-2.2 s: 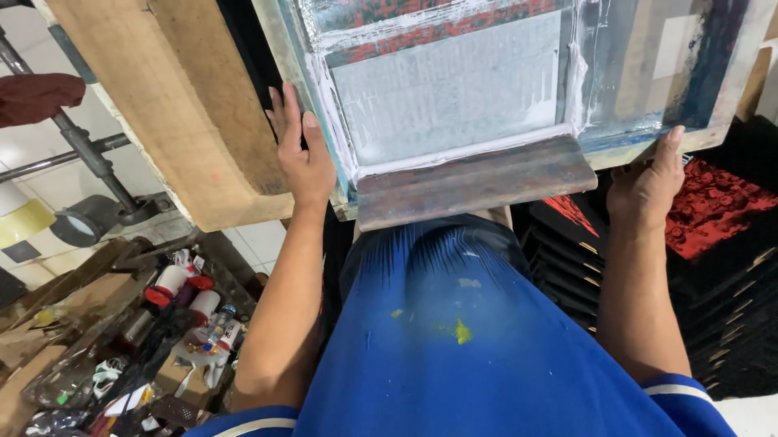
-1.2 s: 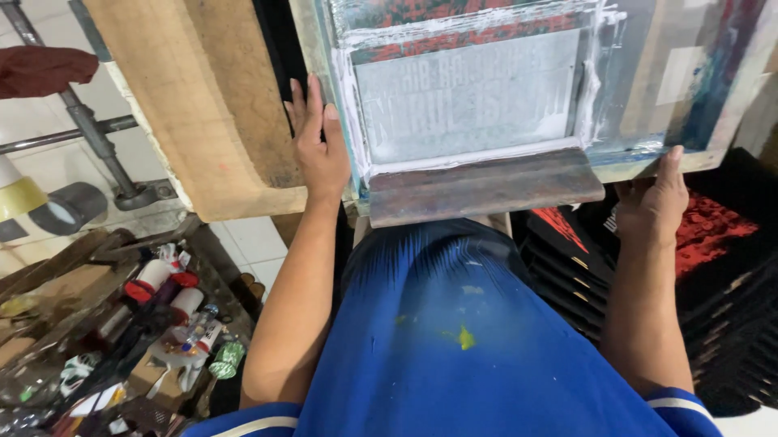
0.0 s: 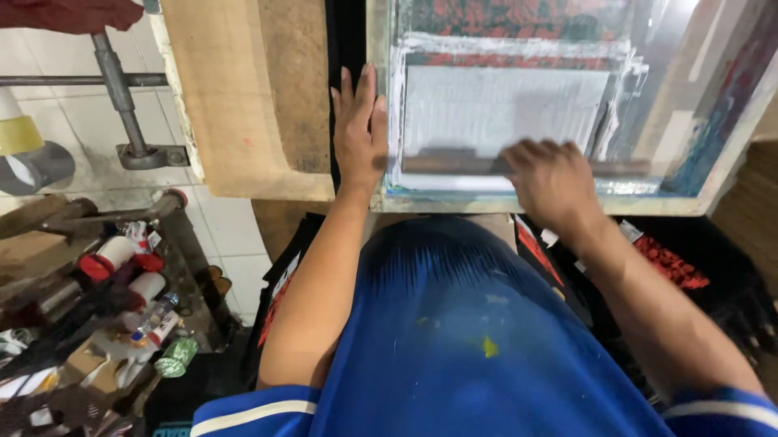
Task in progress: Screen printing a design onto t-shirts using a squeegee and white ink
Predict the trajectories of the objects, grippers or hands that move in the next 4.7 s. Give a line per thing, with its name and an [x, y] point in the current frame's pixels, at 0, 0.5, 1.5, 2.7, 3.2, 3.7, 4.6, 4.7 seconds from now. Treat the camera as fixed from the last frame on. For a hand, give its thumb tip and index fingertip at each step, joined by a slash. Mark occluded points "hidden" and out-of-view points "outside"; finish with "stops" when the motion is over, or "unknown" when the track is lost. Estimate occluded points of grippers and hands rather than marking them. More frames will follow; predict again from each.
wooden squeegee: [525, 166] [543, 40] [516, 146] [551, 143] [533, 72] [506, 184] [512, 182] [516, 143]
right hand: [511, 165]/[510, 166] [523, 46]/[518, 22] [496, 152]/[479, 145] [563, 141]/[549, 130] [542, 77]/[519, 81] [493, 175]/[480, 168] [514, 168]/[487, 174] [530, 141]/[505, 142]

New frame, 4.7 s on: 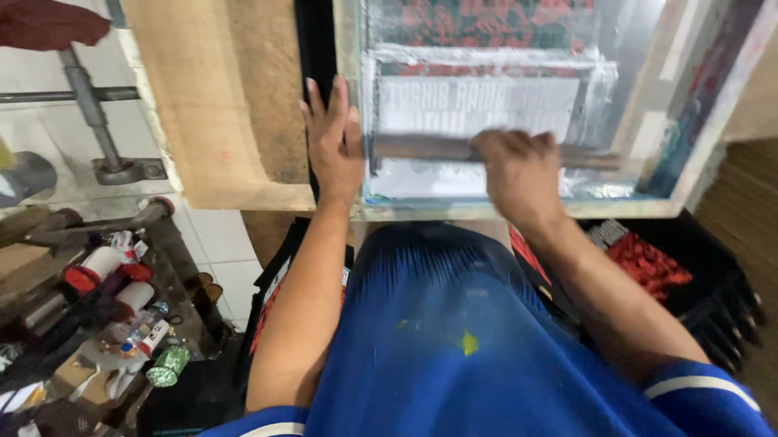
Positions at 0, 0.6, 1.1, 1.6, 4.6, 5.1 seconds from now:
wooden screen printing frame: [535, 79] [523, 90] [544, 88] [559, 72] [542, 113] [251, 41]
wooden squeegee: [492, 152] [495, 144] [486, 205] [486, 215] stops
left hand: [353, 116]/[343, 84] [352, 114]/[340, 82] [353, 110]/[343, 80] [352, 113]/[328, 79] [316, 155]/[302, 106] [12, 140]/outside
right hand: [504, 150]/[480, 151] [494, 143]/[476, 138] [477, 203]/[468, 195] [712, 126]/[683, 148] unknown

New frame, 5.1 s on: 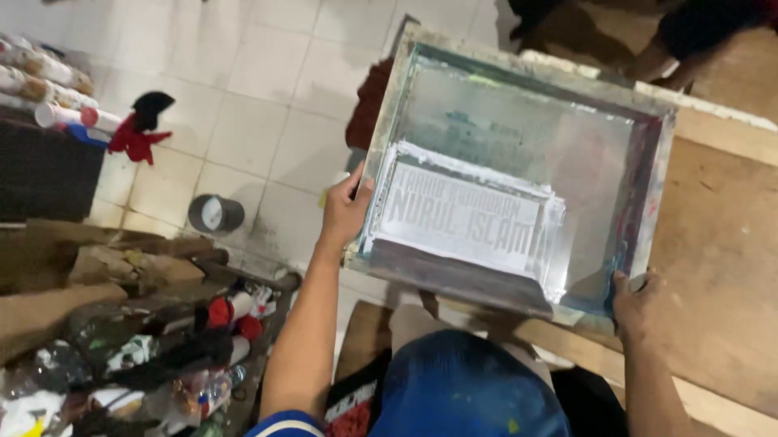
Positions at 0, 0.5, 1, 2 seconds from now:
wooden screen printing frame: [511, 182] [515, 166] [463, 160] outside
left hand: [369, 177]/[362, 158] [370, 164]/[366, 146] [318, 138]/[315, 119] [256, 124]/[241, 110]
right hand: [619, 267]/[637, 276] [615, 252]/[653, 249] [586, 312]/[611, 315] [200, 142]/[234, 158]

